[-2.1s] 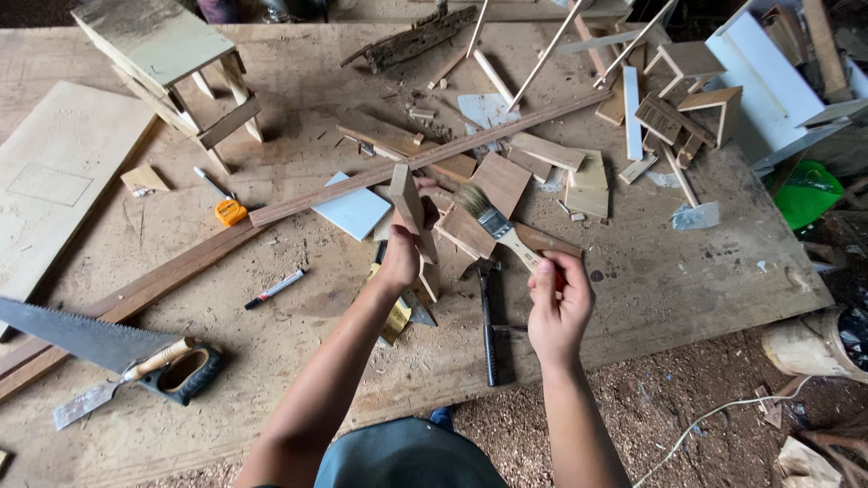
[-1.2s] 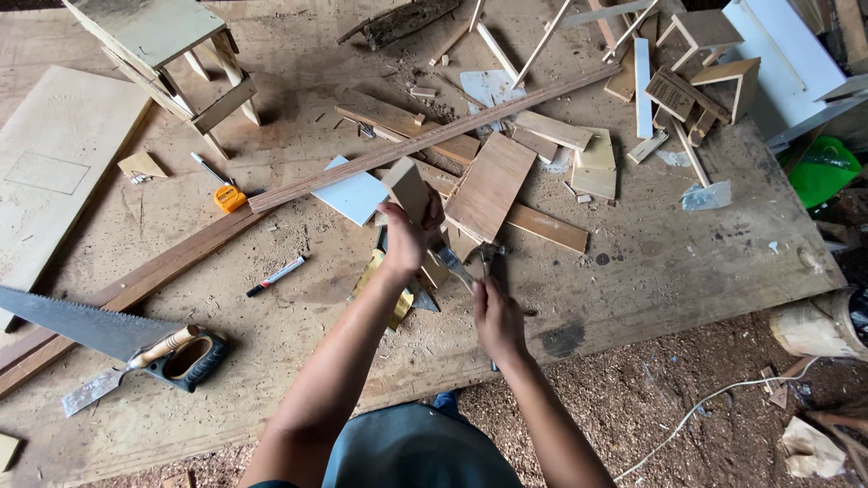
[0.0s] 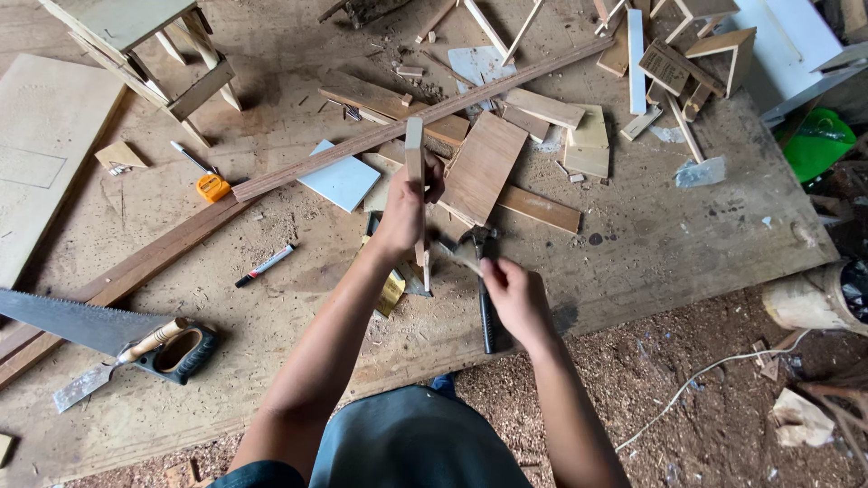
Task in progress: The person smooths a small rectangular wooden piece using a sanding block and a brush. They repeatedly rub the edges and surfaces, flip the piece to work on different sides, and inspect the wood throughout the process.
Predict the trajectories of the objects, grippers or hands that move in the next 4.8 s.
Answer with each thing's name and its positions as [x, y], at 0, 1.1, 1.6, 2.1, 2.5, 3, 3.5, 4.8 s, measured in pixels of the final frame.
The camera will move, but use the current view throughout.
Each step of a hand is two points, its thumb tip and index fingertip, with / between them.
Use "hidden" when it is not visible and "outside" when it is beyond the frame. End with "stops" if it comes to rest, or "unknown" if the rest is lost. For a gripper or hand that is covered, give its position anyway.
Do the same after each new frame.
wooden cleaver-shaped piece with black pattern: [418, 203] [439, 207] [436, 203] [432, 204] [451, 210] [546, 286] [585, 407] [198, 428]
paintbrush with orange-tipped handle: [472, 264] [508, 231] [475, 271] [479, 266] [496, 270] [570, 345] outside outside
left hand: [407, 187]/[436, 184] [436, 191]/[456, 146] [428, 192]/[462, 150] [430, 191]/[454, 149] [444, 212]/[480, 170] [575, 319]/[583, 269] [610, 393]/[614, 384] [173, 431]/[201, 389]
right hand: [488, 271]/[485, 283] [533, 247]/[521, 268] [489, 271]/[490, 286] [492, 269]/[490, 288] [516, 289]/[509, 309] [584, 366]/[573, 371] outside outside

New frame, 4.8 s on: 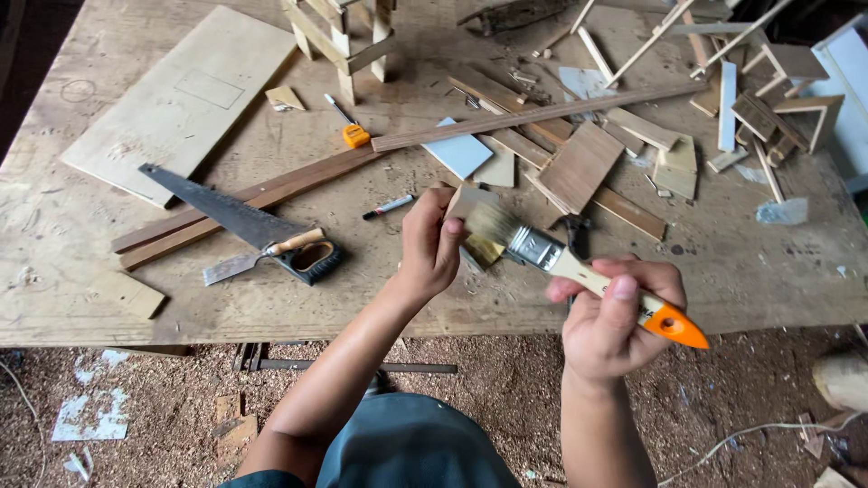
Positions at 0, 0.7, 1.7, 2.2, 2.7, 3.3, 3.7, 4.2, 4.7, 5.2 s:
wooden cleaver-shaped piece with black pattern: [464, 224] [376, 184] [420, 189] [426, 203] [431, 199] [431, 202] [440, 203] [434, 198] [423, 195] [429, 198]
paintbrush with orange-tipped handle: [576, 271] [454, 204] [510, 199] [477, 230] [498, 230] [457, 255] [529, 222] [524, 208] [496, 226] [523, 222]
left hand: [460, 213]/[463, 202] [383, 168]/[381, 158] [412, 184]/[422, 150] [416, 150]/[417, 138] [422, 145]/[423, 133] [419, 133]/[421, 123] [430, 150]/[436, 141] [437, 175]/[446, 148] [403, 169]/[433, 157] [432, 173]/[445, 151]
right hand: [624, 281]/[617, 271] [483, 222]/[486, 209] [536, 179]/[531, 187] [483, 214]/[482, 220] [495, 220]/[502, 226] [447, 258]/[456, 258] [551, 230]/[550, 227] [559, 227]/[551, 217] [517, 233]/[516, 223] [540, 237]/[541, 227]

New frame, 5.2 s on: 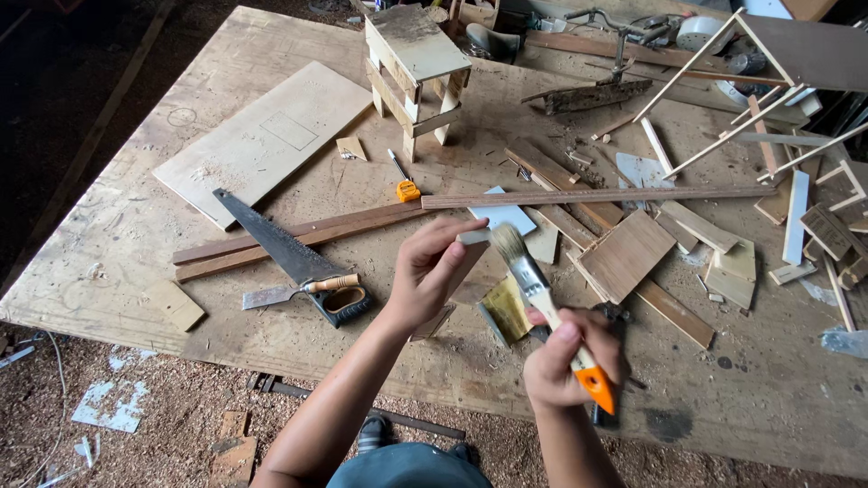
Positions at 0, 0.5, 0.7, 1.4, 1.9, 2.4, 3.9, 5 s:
wooden cleaver-shaped piece with black pattern: [458, 268] [453, 252] [435, 261] [445, 258] [443, 266] [417, 265] [511, 234] [545, 233]
paintbrush with orange-tipped handle: [547, 309] [546, 285] [546, 287] [507, 298] [506, 312] [486, 310] [540, 288] [529, 314]
left hand: [464, 246]/[481, 225] [443, 229]/[460, 218] [416, 218]/[445, 211] [426, 219]/[463, 201] [458, 239]/[462, 221] [315, 173]/[349, 177] [478, 262]/[481, 256] [504, 266]/[510, 259]
right hand: [562, 328]/[564, 316] [565, 290]/[566, 296] [569, 299]/[564, 295] [516, 292]/[514, 298] [514, 305]/[509, 310] [482, 308]/[483, 283] [520, 284]/[530, 265] [531, 309]/[533, 320]

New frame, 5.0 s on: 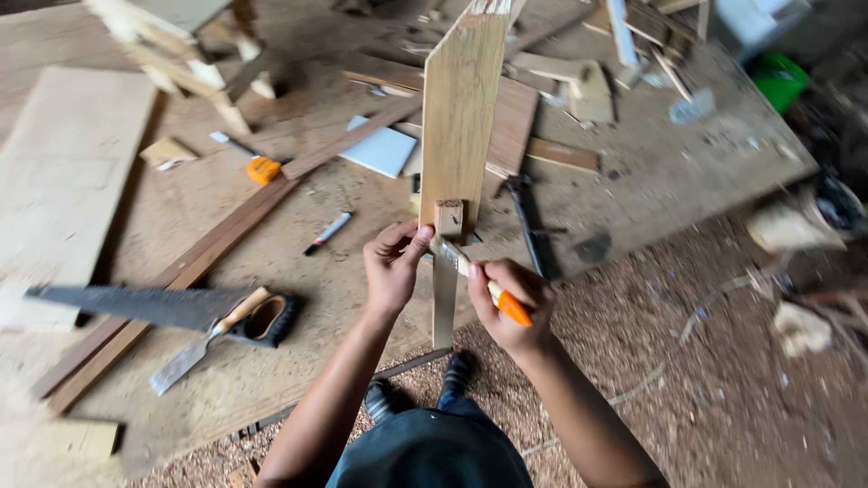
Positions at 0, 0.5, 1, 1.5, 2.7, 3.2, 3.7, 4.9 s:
wooden cleaver-shaped piece with black pattern: [452, 176] [578, 191] [607, 179] [543, 195] [505, 191] [484, 214] [480, 228] [450, 181]
paintbrush with orange-tipped handle: [477, 277] [600, 286] [665, 294] [671, 300] [608, 257] [544, 247] [541, 234] [473, 204]
left hand: [428, 230]/[429, 219] [540, 224]/[543, 215] [582, 219]/[581, 211] [540, 248]/[535, 238] [477, 264]/[470, 253] [456, 222]/[451, 210] [467, 234]/[467, 216] [431, 204]/[398, 174]
right hand: [477, 271]/[484, 281] [600, 290]/[607, 303] [665, 281]/[672, 293] [657, 284]/[672, 294] [600, 261]/[605, 260] [544, 241]/[551, 241] [537, 228]/[546, 236] [445, 191]/[451, 203]

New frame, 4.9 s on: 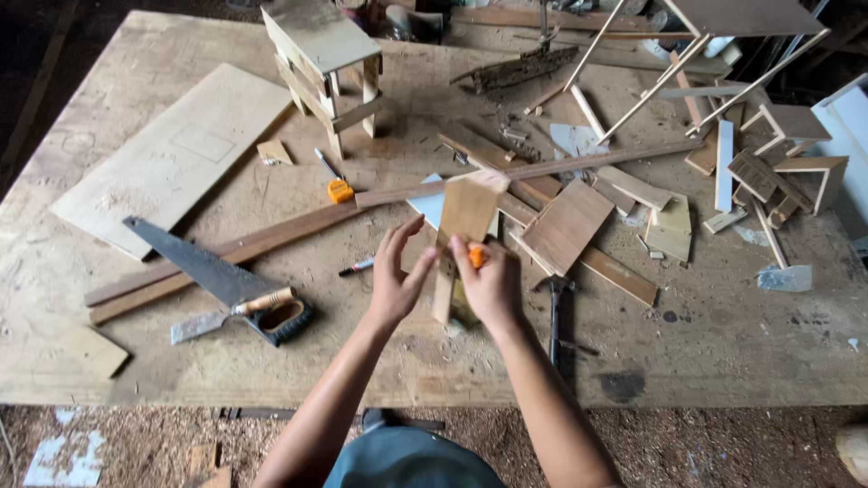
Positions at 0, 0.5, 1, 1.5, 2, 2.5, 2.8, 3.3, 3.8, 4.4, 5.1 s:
wooden cleaver-shaped piece with black pattern: [461, 237] [406, 245] [433, 237] [442, 225] [439, 230] [428, 224] [437, 206] [442, 234] [410, 249] [414, 265] [414, 265]
paintbrush with orange-tipped handle: [475, 264] [458, 278] [512, 223] [526, 246] [521, 256] [473, 247] [464, 224] [476, 257] [501, 297] [512, 307] [512, 307]
left hand: [437, 252]/[418, 217] [405, 208]/[406, 188] [431, 201]/[443, 198] [449, 194]/[449, 195] [446, 198]/[444, 193] [445, 199]/[440, 174] [438, 212]/[410, 177] [444, 276]/[416, 237] [436, 271]/[420, 247] [534, 296]/[533, 282] [517, 296]/[514, 286]
right hand: [453, 244]/[457, 257] [451, 251]/[447, 266] [518, 202]/[505, 200] [547, 232]/[533, 239] [529, 228]/[517, 237] [456, 226]/[455, 233] [456, 190]/[458, 213] [474, 233]/[473, 242] [487, 275]/[508, 289] [539, 285]/[542, 294] [533, 292]/[536, 295]

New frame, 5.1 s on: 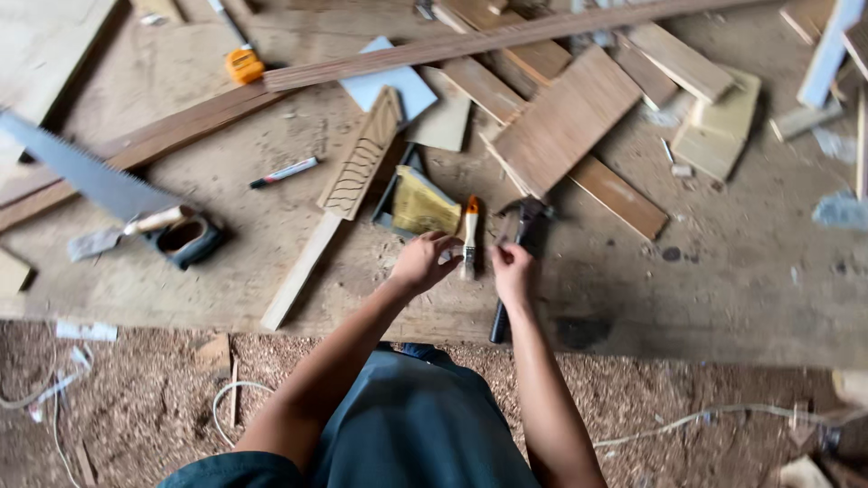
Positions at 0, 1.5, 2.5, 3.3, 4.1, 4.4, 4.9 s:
wooden cleaver-shaped piece with black pattern: [342, 201] [107, 138] outside outside outside outside outside
small dark sandpaper piece: hidden [158, 174] hidden outside outside outside outside
left hand: [460, 259]/[460, 244] [163, 217]/[109, 138] outside outside outside outside outside/[5, 150]
right hand: [492, 245]/[498, 247] [222, 198]/[147, 186] [93, 182]/outside [14, 215]/outside outside outside outside

